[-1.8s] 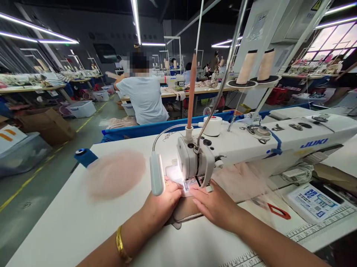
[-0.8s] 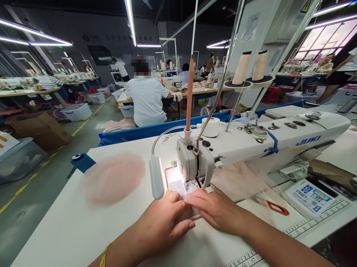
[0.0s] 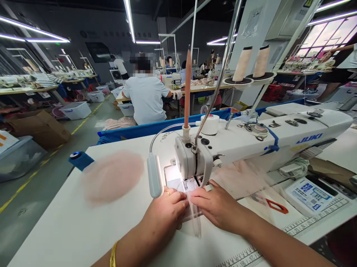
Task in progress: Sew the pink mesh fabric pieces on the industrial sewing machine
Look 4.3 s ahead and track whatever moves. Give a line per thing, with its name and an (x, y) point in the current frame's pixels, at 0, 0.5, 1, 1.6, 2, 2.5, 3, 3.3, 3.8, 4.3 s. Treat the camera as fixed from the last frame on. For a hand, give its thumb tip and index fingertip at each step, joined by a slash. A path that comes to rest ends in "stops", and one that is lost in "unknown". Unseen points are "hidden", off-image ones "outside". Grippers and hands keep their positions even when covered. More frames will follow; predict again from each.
pink mesh fabric piece: (191, 208) (190, 204) (189, 202) (188, 200) (185, 194) (181, 184) (175, 187) (164, 212) (166, 232) (174, 248)
left hand: (181, 204)/(187, 211) (182, 203)/(186, 210) (182, 200)/(188, 207) (178, 209)/(186, 218) (178, 199)/(186, 203) (180, 191)/(185, 192) (173, 209)/(169, 204) (156, 206)/(158, 215) (170, 208)/(172, 219) (174, 218)/(173, 216)
right hand: (201, 203)/(194, 206) (203, 203)/(195, 208) (204, 201)/(198, 206) (203, 205)/(198, 211) (205, 201)/(193, 202) (203, 192)/(189, 184) (200, 201)/(185, 197) (183, 229)/(168, 225) (192, 221)/(178, 226) (193, 250)/(191, 252)

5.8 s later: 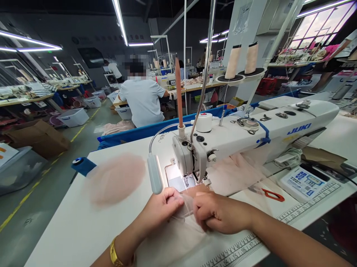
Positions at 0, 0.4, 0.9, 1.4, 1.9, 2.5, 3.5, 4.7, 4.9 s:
pink mesh fabric piece: (181, 226) (187, 225) (191, 225) (190, 224) (191, 225) (192, 226) (191, 226) (190, 210) (190, 208)
left hand: (183, 199)/(176, 207) (187, 199)/(183, 205) (188, 199)/(185, 207) (185, 198)/(182, 208) (186, 201)/(183, 211) (188, 202)/(186, 208) (187, 197)/(185, 206) (183, 193)/(191, 194) (182, 193)/(189, 193)
right hand: (210, 219)/(209, 233) (191, 200)/(194, 203) (190, 199)/(193, 202) (193, 197)/(193, 201) (192, 199)/(194, 203) (193, 197)/(193, 204) (192, 195)/(195, 202) (198, 188)/(191, 191) (199, 187)/(192, 190)

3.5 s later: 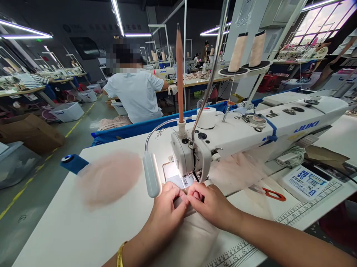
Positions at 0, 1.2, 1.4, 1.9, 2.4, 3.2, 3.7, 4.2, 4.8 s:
pink mesh fabric piece: (190, 228) (189, 211) (188, 209) (189, 205) (187, 198) (190, 201) (189, 198) (189, 196) (186, 190)
left hand: (186, 198)/(183, 207) (181, 194)/(190, 195) (180, 194)/(188, 193) (179, 195)/(187, 194) (175, 205)/(180, 209) (182, 208)/(191, 215) (176, 207)/(187, 212) (178, 201)/(187, 206) (178, 192)/(185, 196)
right hand: (191, 196)/(194, 203) (197, 188)/(190, 191) (198, 187)/(191, 190) (201, 187)/(191, 188) (196, 194)/(193, 200) (202, 204)/(203, 212) (200, 197)/(202, 206) (200, 196)/(192, 200) (201, 190)/(195, 195)

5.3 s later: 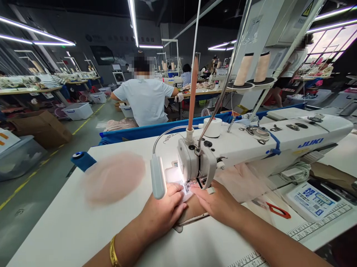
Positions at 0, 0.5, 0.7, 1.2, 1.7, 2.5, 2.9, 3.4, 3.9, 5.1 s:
pink mesh fabric piece: (186, 190) (181, 200) (194, 202) (191, 205) (192, 203) (191, 198) (188, 193) (182, 185) hidden (107, 183)
left hand: (181, 199)/(184, 200) (172, 191)/(173, 198) (181, 209)/(178, 218) (188, 220)/(199, 219) (183, 211)/(189, 220) (182, 204)/(191, 208) (182, 200)/(189, 205) (175, 183)/(179, 188) unknown
right hand: (204, 193)/(193, 193) (202, 200)/(194, 203) (213, 188)/(207, 191) (205, 204)/(201, 209) (206, 207)/(201, 215) (205, 198)/(193, 195) (204, 202)/(194, 204) (206, 195)/(191, 192) (206, 197)/(190, 193) (124, 158)/(129, 158)

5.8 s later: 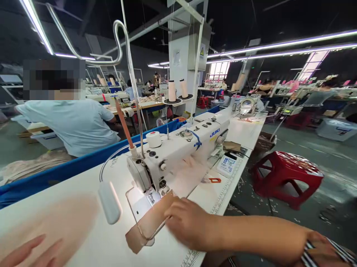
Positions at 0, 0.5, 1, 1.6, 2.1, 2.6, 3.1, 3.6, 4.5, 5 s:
pink mesh fabric piece: hidden (190, 212) (189, 205) (162, 222) (146, 263) (158, 250) (159, 248) (162, 245) stops
right hand: (172, 226)/(170, 226) (188, 254)/(182, 253) (203, 206)/(203, 212) (176, 201)/(179, 209) (166, 250)/(158, 250) (185, 248)/(186, 249) (157, 217)/(158, 218) (157, 216)/(158, 220) (159, 217)/(161, 222) (159, 216)/(157, 218)

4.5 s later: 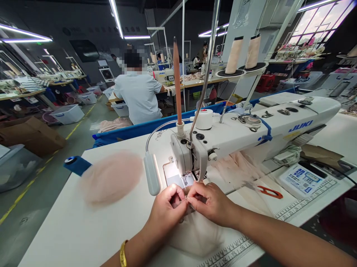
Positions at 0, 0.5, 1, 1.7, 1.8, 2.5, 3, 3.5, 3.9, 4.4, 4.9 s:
pink mesh fabric piece: (193, 228) (193, 227) (194, 228) (194, 228) (194, 227) (201, 237) (196, 226) (196, 217) (196, 215) (199, 213) (189, 187)
left hand: (190, 201)/(182, 203) (189, 199)/(182, 197) (192, 200)/(189, 199) (188, 196)/(187, 203) (188, 197)/(187, 204) (193, 207)/(184, 219) (183, 199)/(192, 202) (184, 196)/(191, 193) (185, 196)/(189, 189) (183, 217)/(185, 216) (180, 196)/(182, 196)
right hand: (190, 198)/(192, 204) (190, 198)/(188, 197) (190, 198)/(192, 201) (188, 199)/(186, 196) (189, 198)/(188, 197) (196, 205)/(202, 208) (193, 188)/(193, 191) (196, 187)/(190, 190) (196, 183)/(188, 185) (202, 224)/(199, 209) (197, 179)/(193, 181)

